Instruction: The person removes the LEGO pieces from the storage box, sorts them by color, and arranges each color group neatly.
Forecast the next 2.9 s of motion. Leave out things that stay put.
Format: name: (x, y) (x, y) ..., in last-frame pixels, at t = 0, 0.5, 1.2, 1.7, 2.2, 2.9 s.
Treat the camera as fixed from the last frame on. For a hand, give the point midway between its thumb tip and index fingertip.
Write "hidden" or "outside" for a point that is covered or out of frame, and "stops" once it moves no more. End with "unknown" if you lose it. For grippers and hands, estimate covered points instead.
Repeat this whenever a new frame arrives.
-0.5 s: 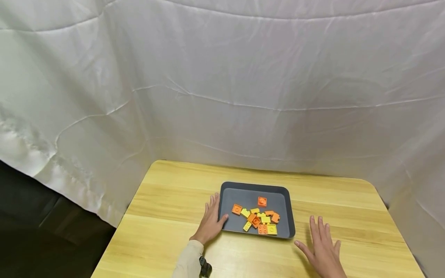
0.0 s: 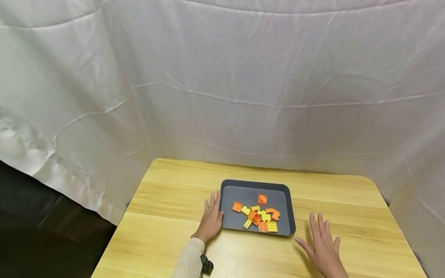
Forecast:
right hand: (305, 224) (318, 228) (332, 229) unknown

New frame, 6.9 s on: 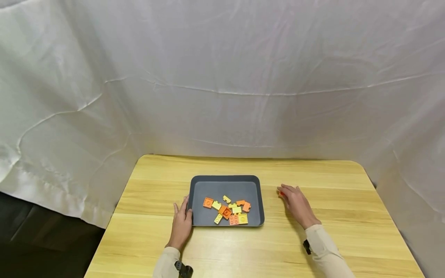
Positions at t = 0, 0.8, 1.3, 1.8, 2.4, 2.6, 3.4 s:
right hand: (280, 192) (284, 195) (284, 195) (284, 194) (278, 189) (274, 188) (247, 189)

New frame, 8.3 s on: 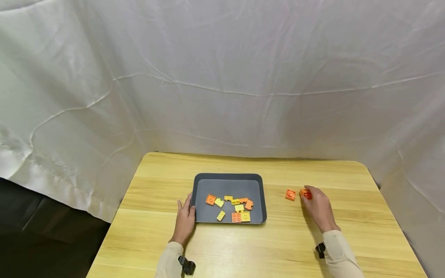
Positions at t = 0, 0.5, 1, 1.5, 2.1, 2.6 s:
right hand: (304, 191) (305, 195) (305, 195) (305, 195) (306, 192) (298, 185)

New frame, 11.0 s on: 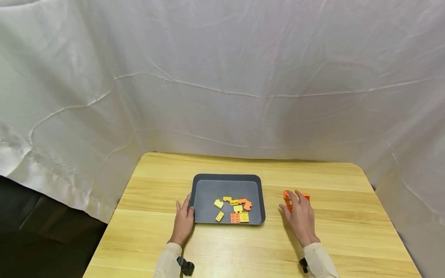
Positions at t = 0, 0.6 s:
right hand: (285, 199) (269, 193)

